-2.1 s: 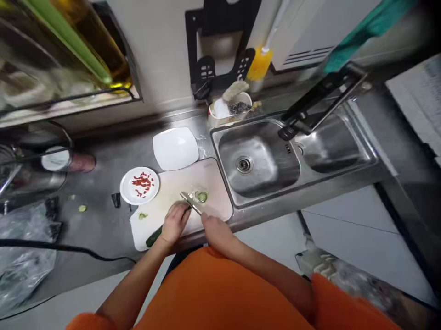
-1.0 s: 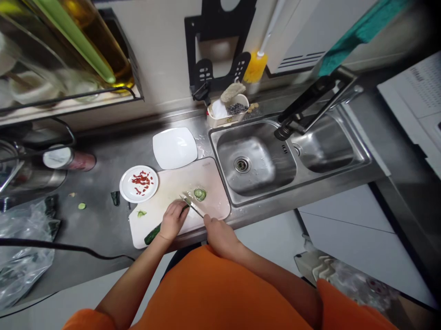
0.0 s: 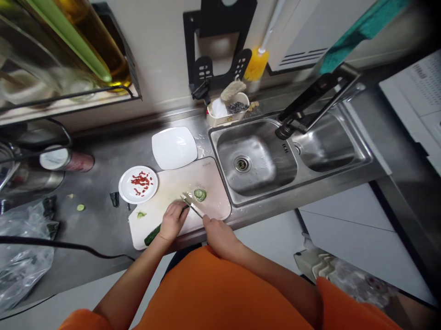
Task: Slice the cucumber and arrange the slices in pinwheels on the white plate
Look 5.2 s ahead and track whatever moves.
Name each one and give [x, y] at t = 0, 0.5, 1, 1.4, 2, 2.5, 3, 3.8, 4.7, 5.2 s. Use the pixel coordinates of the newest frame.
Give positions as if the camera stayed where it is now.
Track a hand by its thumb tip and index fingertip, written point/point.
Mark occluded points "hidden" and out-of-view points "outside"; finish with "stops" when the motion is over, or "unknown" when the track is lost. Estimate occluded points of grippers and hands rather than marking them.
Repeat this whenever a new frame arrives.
kitchen knife: [195, 209] [195, 209] [194, 208] [193, 207] [191, 202] [194, 200] [203, 203] [213, 201] [210, 213] [198, 210]
long dark green cucumber: [161, 228] [160, 228] [160, 228] [160, 228] [160, 228] [158, 232] [130, 219] [137, 234] stops
round cucumber slice: hidden hidden hidden hidden hidden hidden hidden [200, 200] [179, 198] [171, 200]
left hand: [187, 209]/[187, 205] [186, 208]/[187, 205] [187, 209]/[188, 204] [187, 209]/[188, 205] [187, 209]/[188, 204] [180, 214]/[181, 203] [136, 216]/[123, 211] [204, 203]/[201, 196] [181, 199]/[180, 194] [171, 200]/[172, 198]
right hand: [213, 227]/[207, 224] [213, 226]/[206, 223] [211, 224]/[205, 221] [210, 222]/[204, 220] [205, 217]/[198, 216] [210, 216]/[203, 212] [216, 210]/[212, 208] [220, 208]/[213, 204] [229, 226]/[222, 221] [211, 219]/[206, 216]

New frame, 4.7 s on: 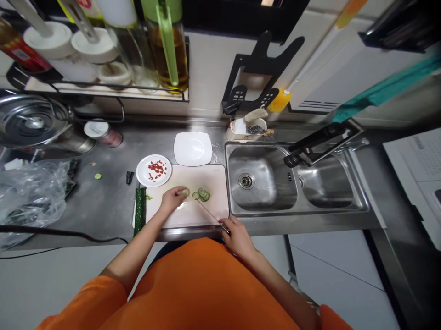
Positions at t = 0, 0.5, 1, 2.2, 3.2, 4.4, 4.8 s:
kitchen knife: [210, 214] [200, 208] [199, 209] [191, 206] [190, 208] [208, 215] [208, 215]
round cucumber slice: [185, 192] [178, 192] [179, 194] [180, 194] [180, 194] [169, 185] [169, 185]
left hand: [187, 194]/[186, 189] [179, 192]/[179, 190] [180, 196]/[177, 190] [179, 196]/[178, 192] [179, 196]/[178, 191] [195, 198]/[196, 192] [193, 196]/[191, 198]
right hand: [225, 229]/[219, 224] [210, 219]/[205, 215] [209, 220]/[204, 217] [201, 220]/[195, 215] [201, 224]/[195, 218] [225, 240]/[217, 231] [225, 238]/[217, 228]

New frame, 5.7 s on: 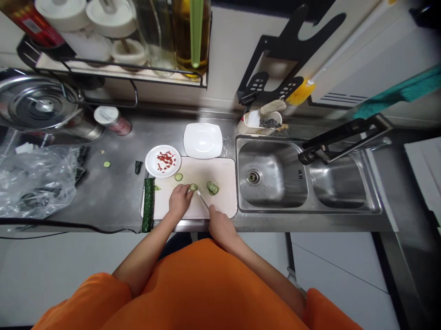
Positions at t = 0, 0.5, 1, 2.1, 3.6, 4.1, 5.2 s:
round cucumber slice: [194, 187] [194, 187] [194, 187] [179, 177] stops
left hand: [192, 189]/[191, 185] [192, 189]/[192, 184] [192, 189]/[192, 184] [177, 179]/[177, 177] [190, 188]/[192, 182] stops
right hand: [216, 218]/[210, 213] [214, 216]/[208, 212] [213, 216]/[206, 211] [223, 229]/[216, 222] [224, 224]/[217, 219] [216, 217]/[210, 210] [212, 216]/[206, 210]

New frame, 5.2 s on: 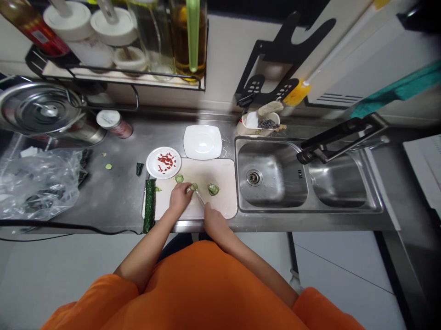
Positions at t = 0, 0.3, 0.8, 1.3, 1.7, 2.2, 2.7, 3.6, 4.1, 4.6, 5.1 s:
kitchen knife: [202, 201] [206, 207] [209, 208] [210, 210] [211, 210] [209, 206] [211, 203] [204, 198] [203, 197] [203, 199] [207, 205]
round cucumber slice: [194, 187] [194, 187] [179, 179] stops
round cucumber slice: hidden hidden hidden [211, 187] [213, 189] [193, 185] [194, 185] [194, 185] [194, 185] [195, 185] [185, 181]
left hand: [192, 189]/[192, 185] [192, 189]/[191, 187] [175, 181]/[175, 179] [211, 188]/[213, 183] [211, 189]/[212, 187] [190, 185]/[191, 181] [195, 187]/[192, 183] [193, 189]/[192, 184] [193, 189]/[193, 184] [193, 189]/[192, 184] [183, 181]/[181, 181]
right hand: [212, 216]/[206, 210] [219, 231]/[214, 219] [223, 229]/[216, 220] [223, 230]/[215, 221] [223, 232]/[216, 220] [225, 227]/[218, 219] [224, 220]/[218, 214] [214, 214]/[208, 209] [214, 214]/[208, 209] [213, 217]/[208, 210] [221, 225]/[215, 217]

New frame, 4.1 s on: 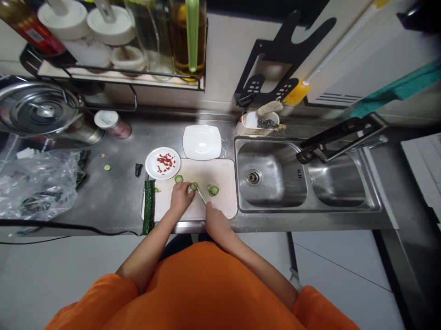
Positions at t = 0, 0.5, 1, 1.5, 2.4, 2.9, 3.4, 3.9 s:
kitchen knife: [203, 198] [203, 200] [207, 205] stops
round cucumber slice: [194, 186] [194, 186] [184, 181] hidden hidden [179, 180] stops
left hand: [193, 190]/[192, 184] [192, 189]/[192, 184] [183, 182]/[181, 182] [191, 183]/[193, 181] [188, 186]/[189, 185] [176, 185]/[176, 180] [211, 191]/[215, 188] [208, 187]/[208, 187]
right hand: [214, 215]/[208, 209] [213, 218]/[208, 210] [221, 226]/[215, 218] [221, 229]/[214, 220] [220, 231]/[215, 218] [220, 232]/[215, 219] [220, 227]/[214, 219] [220, 227]/[214, 218]

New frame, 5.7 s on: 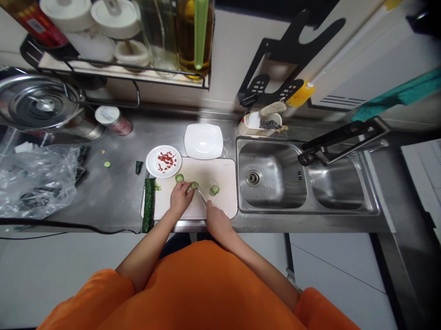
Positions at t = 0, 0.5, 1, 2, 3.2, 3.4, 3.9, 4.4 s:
kitchen knife: [203, 198] [203, 198] [203, 200] [207, 207] [210, 205] [211, 204] [208, 203] [205, 201]
round cucumber slice: [194, 185] [194, 185] [194, 186] [180, 179] stops
round cucumber slice: hidden hidden hidden [214, 190] [196, 188] stops
left hand: [193, 189]/[192, 183] [193, 188]/[193, 183] [192, 188]/[192, 182] [203, 184]/[204, 180] [191, 188]/[196, 185] [194, 192]/[192, 186] stops
right hand: [214, 213]/[208, 207] [214, 213]/[208, 208] [214, 216]/[208, 210] [218, 224]/[212, 218] [224, 226]/[217, 219] [224, 225]/[218, 217] [219, 219]/[213, 213] [216, 218]/[211, 213]

